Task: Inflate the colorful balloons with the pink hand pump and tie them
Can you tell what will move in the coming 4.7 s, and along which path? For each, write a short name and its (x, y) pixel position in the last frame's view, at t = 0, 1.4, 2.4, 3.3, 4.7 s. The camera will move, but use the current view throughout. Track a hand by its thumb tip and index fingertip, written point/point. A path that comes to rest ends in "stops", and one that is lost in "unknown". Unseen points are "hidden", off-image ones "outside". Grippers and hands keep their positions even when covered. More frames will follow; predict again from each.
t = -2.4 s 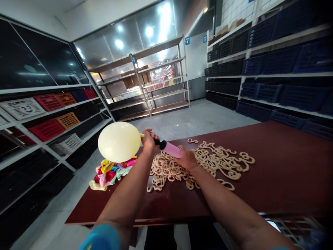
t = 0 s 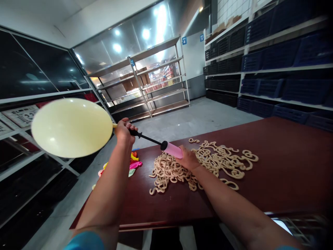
pale yellow balloon: (72, 128) (113, 147) (117, 145) (117, 138) (83, 118)
left hand: (127, 121)/(125, 119) (147, 131)/(146, 131) (150, 129)/(150, 130) (143, 126)/(149, 133) (123, 122)/(122, 120)

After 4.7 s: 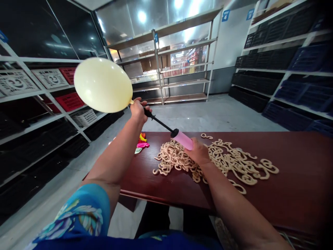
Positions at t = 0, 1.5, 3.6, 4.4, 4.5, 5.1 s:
pale yellow balloon: (103, 85) (111, 98) (176, 119) (173, 117) (170, 116) (157, 122)
pink hand pump: (181, 138) (181, 137) (199, 154) stops
left hand: (140, 99)/(140, 97) (153, 106)/(152, 106) (171, 146)/(172, 141) (171, 143)/(169, 143) (170, 143)/(168, 144) (158, 132)/(159, 136)
right hand: (187, 146)/(190, 141) (187, 145)/(190, 139) (167, 139)/(168, 138) (172, 138)/(173, 142) (171, 138)/(172, 142) (172, 147)/(172, 147)

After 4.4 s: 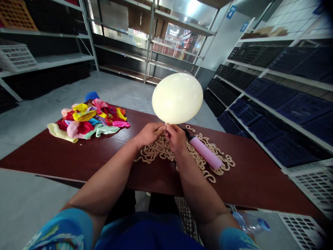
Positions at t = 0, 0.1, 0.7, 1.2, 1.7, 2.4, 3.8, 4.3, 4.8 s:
pale yellow balloon: (177, 99) (173, 96) (154, 99) (149, 92) (170, 103) (158, 101) (160, 102) (182, 99) (183, 108)
beige curved hook: hidden hidden (161, 134) (173, 123) (183, 122) (166, 125) (154, 118) (159, 123) hidden
left hand: (165, 130)/(163, 130) (164, 129)/(162, 130) (151, 113)/(151, 118) (160, 120)/(159, 124) (161, 121)/(160, 127) (167, 125)/(165, 130) (157, 117)/(157, 124) (163, 124)/(158, 129) (157, 121)/(158, 127)
right hand: (167, 124)/(166, 129) (167, 125)/(165, 129) (164, 135)/(164, 135) (181, 124)/(179, 125) (181, 127)/(182, 125) (166, 126)/(168, 127) (164, 124)/(160, 128) (163, 126)/(158, 126) (160, 126)/(160, 132)

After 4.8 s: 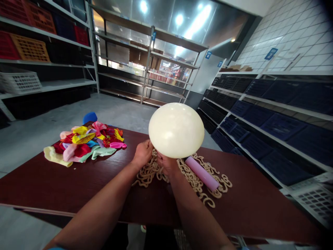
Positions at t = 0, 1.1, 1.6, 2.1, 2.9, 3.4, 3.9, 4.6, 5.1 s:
pale yellow balloon: (176, 131) (162, 128) (158, 128) (159, 130) (160, 129) (164, 128) (159, 118) hidden hidden
pink balloon: (118, 145) (118, 145) (118, 145) (118, 145) (118, 145) (118, 145) (118, 145) (126, 145) (157, 156)
beige curved hook: hidden (159, 149) (161, 148) (159, 151) (157, 155) (160, 140) (156, 134) hidden hidden
left hand: (153, 142)/(154, 148) (157, 148)/(157, 152) (162, 147)/(162, 152) unknown
right hand: (157, 147)/(157, 153) (161, 148)/(161, 152) (164, 148)/(165, 150) (164, 146)/(163, 145) (168, 145)/(168, 148) unknown

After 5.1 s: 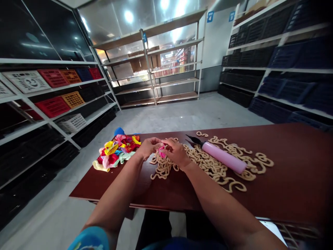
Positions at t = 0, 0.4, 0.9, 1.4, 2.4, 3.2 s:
pink hand pump: (219, 155) (219, 155) (219, 155) (215, 152) (173, 156) (164, 145)
pink balloon: (162, 151) (166, 148) (162, 145) (140, 143) (133, 144) (133, 146)
left hand: (164, 144)/(161, 144) (159, 141)/(158, 143) (161, 136)/(169, 139) (148, 137)/(150, 135) (149, 137)/(146, 135) (138, 136)/(139, 135)
right hand: (162, 149)/(161, 142) (168, 142)/(167, 139) (166, 150)/(159, 149) (214, 157)/(222, 151) (182, 165)/(181, 153) (171, 153)/(171, 139)

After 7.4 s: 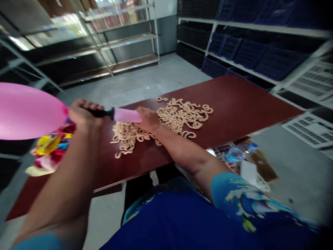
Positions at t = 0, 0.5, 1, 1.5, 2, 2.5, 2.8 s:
pink balloon: (27, 111) outside (19, 114) outside (10, 125) outside (14, 116)
left hand: (82, 100)/(81, 106) outside (89, 100)/(83, 104) (22, 94)/(11, 99) (80, 104)/(74, 108) (40, 93)/(32, 97) (86, 103)/(81, 106)

